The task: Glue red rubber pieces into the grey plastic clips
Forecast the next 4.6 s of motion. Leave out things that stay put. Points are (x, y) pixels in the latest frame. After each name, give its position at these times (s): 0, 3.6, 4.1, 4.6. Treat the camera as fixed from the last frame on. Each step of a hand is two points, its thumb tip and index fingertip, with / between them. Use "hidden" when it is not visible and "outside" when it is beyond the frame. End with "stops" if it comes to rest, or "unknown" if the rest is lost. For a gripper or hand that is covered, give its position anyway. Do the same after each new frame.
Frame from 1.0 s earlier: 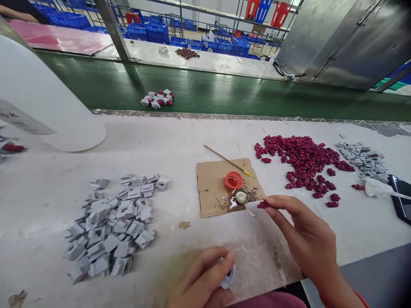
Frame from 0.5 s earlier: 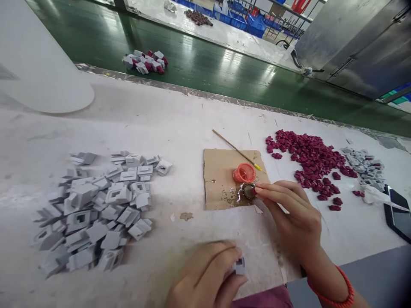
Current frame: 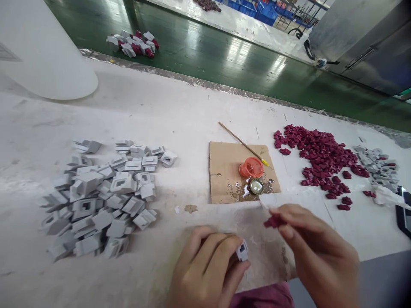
grey plastic clip: (242, 251) (218, 67) stops
red rubber piece: (274, 221) (223, 72) stops
grey plastic clip: (168, 158) hidden (243, 255) (240, 251)
red rubber piece: hidden (313, 218) (264, 188) (265, 188)
right hand: (277, 225)/(278, 220) (317, 223)/(321, 217) (279, 194)/(268, 187) (279, 195)/(271, 189)

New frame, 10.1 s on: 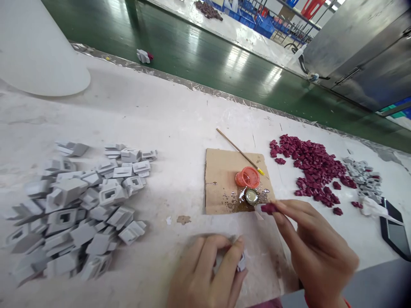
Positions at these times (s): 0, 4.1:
grey plastic clip: (241, 262) (197, 72)
red rubber piece: (268, 208) (201, 77)
right hand: (276, 219)/(274, 212) (269, 203)/(257, 198)

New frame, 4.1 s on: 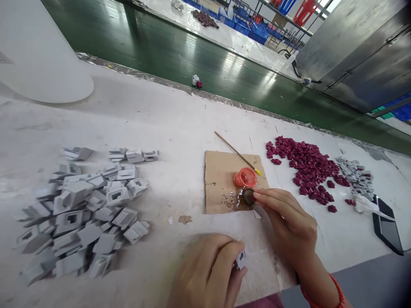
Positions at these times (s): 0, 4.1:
red rubber piece: (253, 197) (200, 79)
grey plastic clip: (150, 156) (241, 277)

